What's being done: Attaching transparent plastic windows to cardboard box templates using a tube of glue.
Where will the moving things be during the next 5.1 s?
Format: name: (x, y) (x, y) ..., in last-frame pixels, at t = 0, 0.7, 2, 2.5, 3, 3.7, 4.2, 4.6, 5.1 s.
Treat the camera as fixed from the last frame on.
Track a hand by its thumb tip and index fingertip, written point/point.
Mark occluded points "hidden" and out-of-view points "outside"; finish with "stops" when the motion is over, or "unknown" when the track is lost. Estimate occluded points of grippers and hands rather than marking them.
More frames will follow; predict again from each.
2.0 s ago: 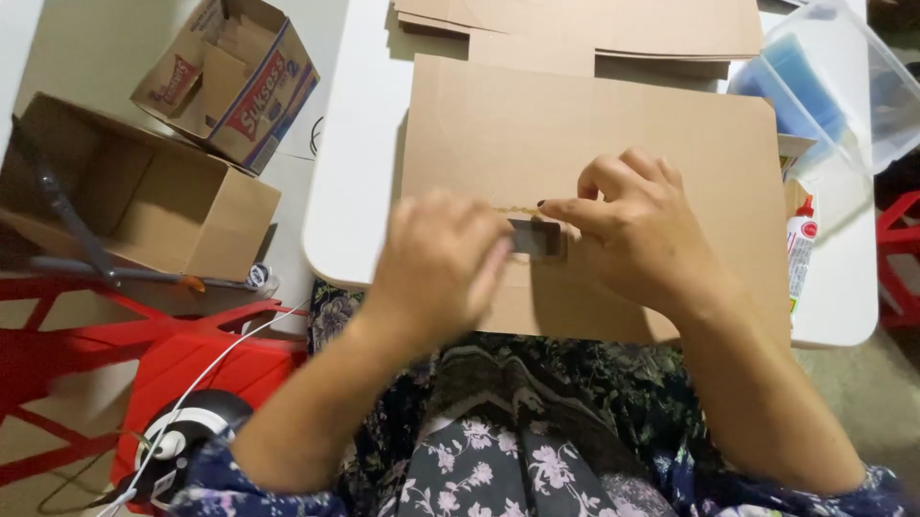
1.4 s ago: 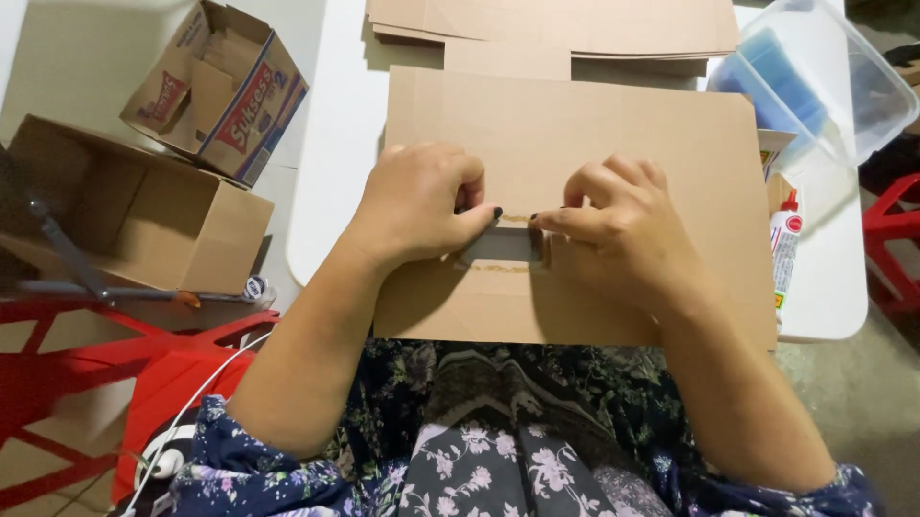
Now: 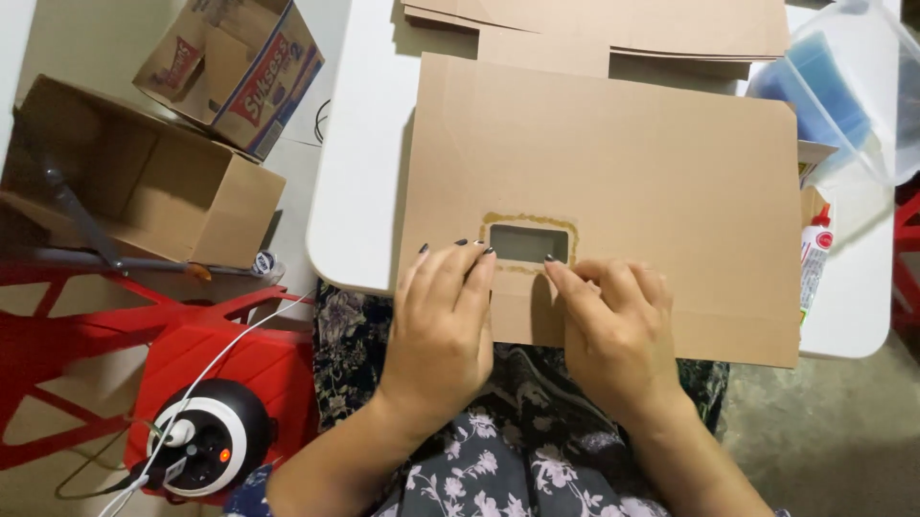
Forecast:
left hand: (475, 296)/(494, 258) (482, 265)/(501, 211) (468, 254)/(485, 204) (468, 251)/(485, 206) (471, 253)/(483, 209) (477, 257)/(482, 206) (474, 256)/(482, 207) (476, 255)/(481, 207) (421, 218)/(400, 151)
right hand: (573, 289)/(552, 273) (577, 281)/(546, 268) (560, 295)/(555, 277) (560, 295)/(558, 277) (563, 294)/(558, 278) (565, 288)/(559, 274) (566, 291)/(560, 274) (574, 290)/(567, 274) (754, 298)/(783, 278)

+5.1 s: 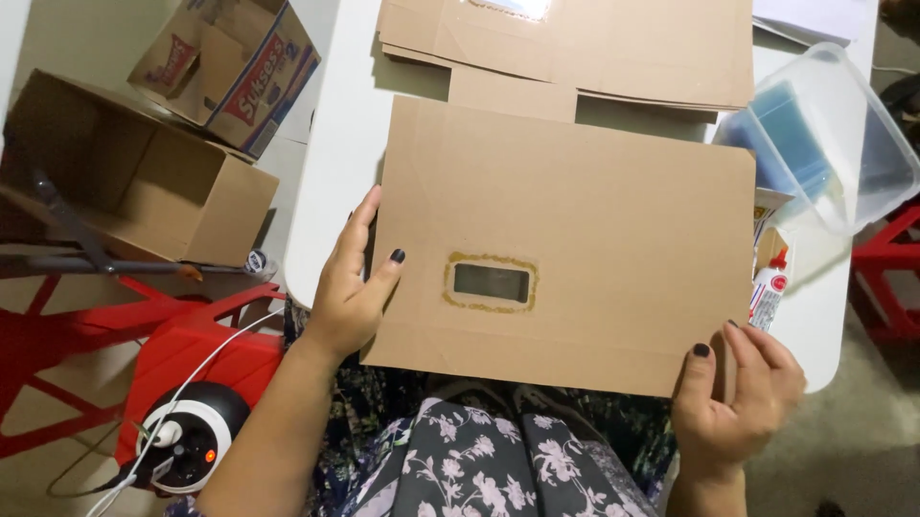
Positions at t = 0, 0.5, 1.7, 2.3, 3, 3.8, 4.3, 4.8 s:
left hand: (392, 258)/(374, 192) (399, 258)/(379, 188) (392, 260)/(405, 204) (356, 231)/(366, 187) (349, 229)/(372, 201) (350, 227)/(370, 203) (350, 221)/(370, 202) (355, 214)/(373, 201)
right hand: (705, 345)/(732, 328) (716, 372)/(723, 332) (718, 371)/(720, 333) (518, 354)/(530, 305) (542, 343)/(538, 271) (545, 356)/(542, 287) (543, 360)/(538, 298) (538, 380)/(536, 314)

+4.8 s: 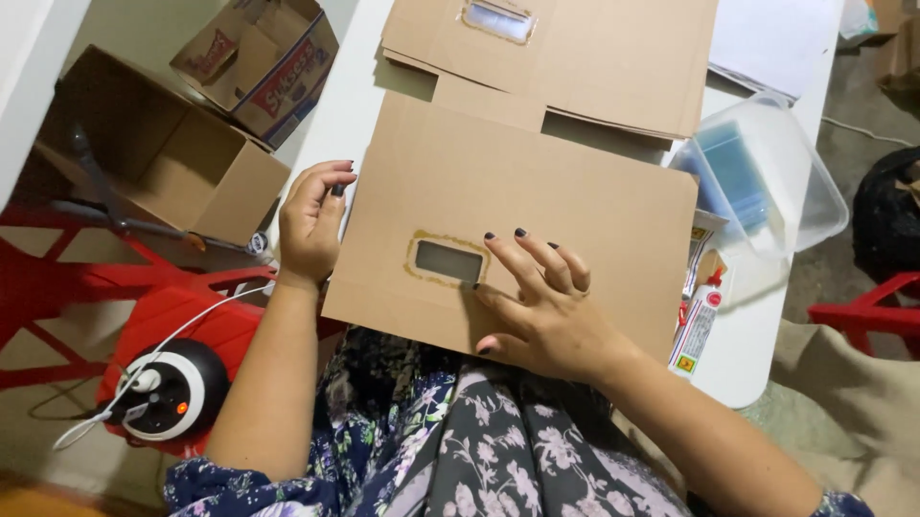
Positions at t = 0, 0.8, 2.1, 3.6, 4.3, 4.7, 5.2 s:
left hand: (334, 188)/(352, 179) (416, 321)/(434, 281) (402, 265)/(397, 241) (443, 349)/(453, 304) (407, 318)/(395, 271) (402, 297)/(393, 272) (447, 311)/(440, 283)
right hand: (472, 351)/(479, 295) (452, 344)/(472, 289) (396, 300)/(425, 243) (446, 345)/(470, 292) (445, 314)/(430, 284) (436, 320)/(447, 288) (465, 313)/(482, 271)

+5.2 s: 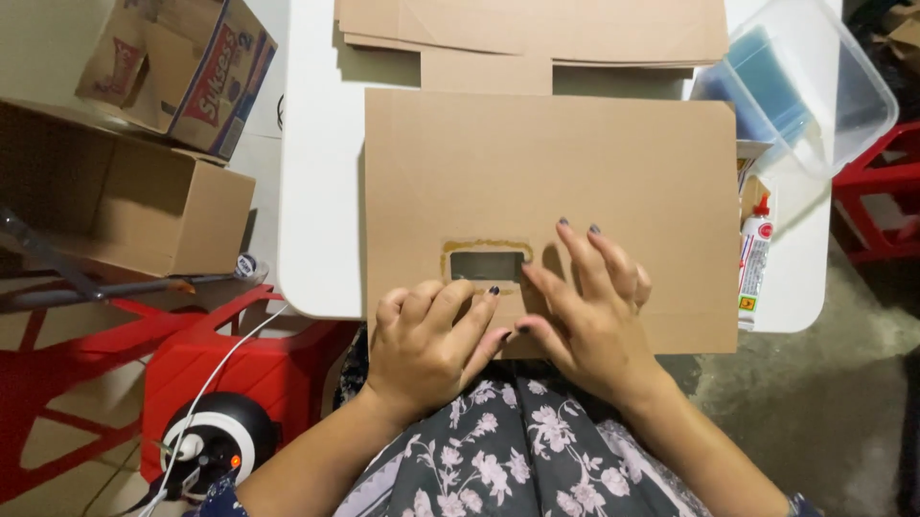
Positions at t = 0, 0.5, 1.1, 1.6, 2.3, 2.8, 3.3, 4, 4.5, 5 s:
left hand: (507, 326)/(490, 296) (501, 324)/(489, 300) (500, 322)/(490, 299) (498, 325)/(488, 299) (446, 228)/(433, 171) (455, 223)/(449, 169) (520, 235)/(509, 225) stops
right hand: (522, 318)/(527, 268) (519, 306)/(525, 264) (527, 288)/(527, 249) (519, 330)/(519, 292) (517, 358)/(525, 292) (523, 352)/(533, 291) (525, 353)/(534, 296) (515, 349)/(526, 281) (508, 332)/(531, 266) (522, 336)/(533, 284)

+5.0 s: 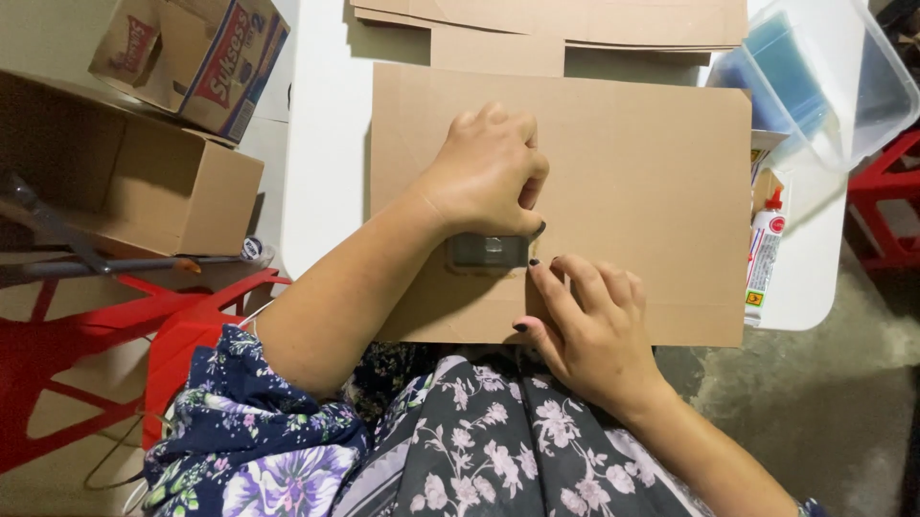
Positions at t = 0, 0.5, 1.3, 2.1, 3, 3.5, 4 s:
cardboard box template with plastic window: (561, 201) (561, 201) (561, 201) (561, 201) (560, 206) (582, 205) (576, 209)
left hand: (528, 215)/(510, 204) (511, 300)/(509, 276) (490, 321)/(481, 290) (446, 245)/(434, 232) (400, 234)/(359, 165) (394, 243)/(359, 165) (377, 221)/(358, 178)
right hand: (522, 319)/(534, 267) (534, 313)/(530, 277) (496, 305)/(489, 291) (538, 289)/(532, 278) (704, 250)/(744, 215) (745, 257)/(782, 226) (743, 274)/(755, 220)

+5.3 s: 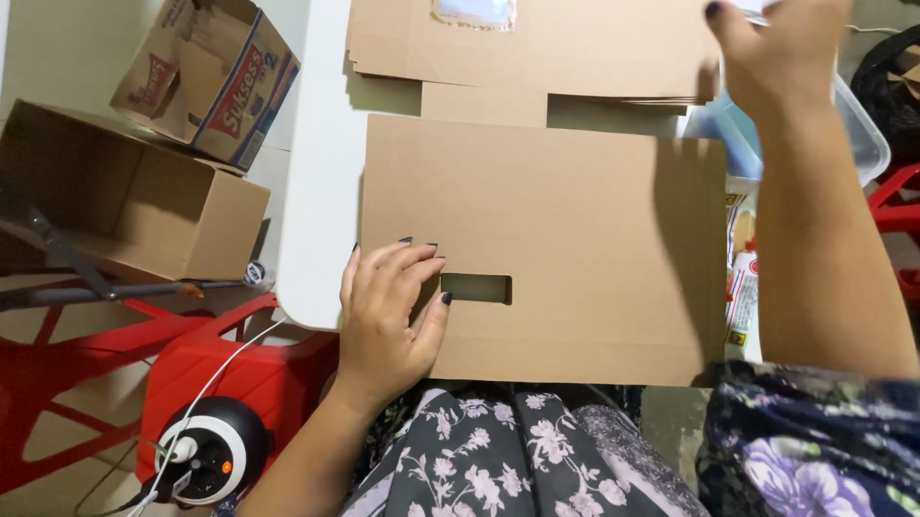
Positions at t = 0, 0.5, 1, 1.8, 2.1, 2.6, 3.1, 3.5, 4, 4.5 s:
glue tube with red nozzle: (743, 292) (743, 292) (723, 328) (667, 296) (633, 223) (462, 241) (455, 248) (471, 254) (466, 254) (443, 259)
left hand: (440, 297)/(442, 267) (429, 297)/(439, 273) (458, 307)/(473, 280) (531, 302)/(544, 264) (407, 260)/(429, 220) stops

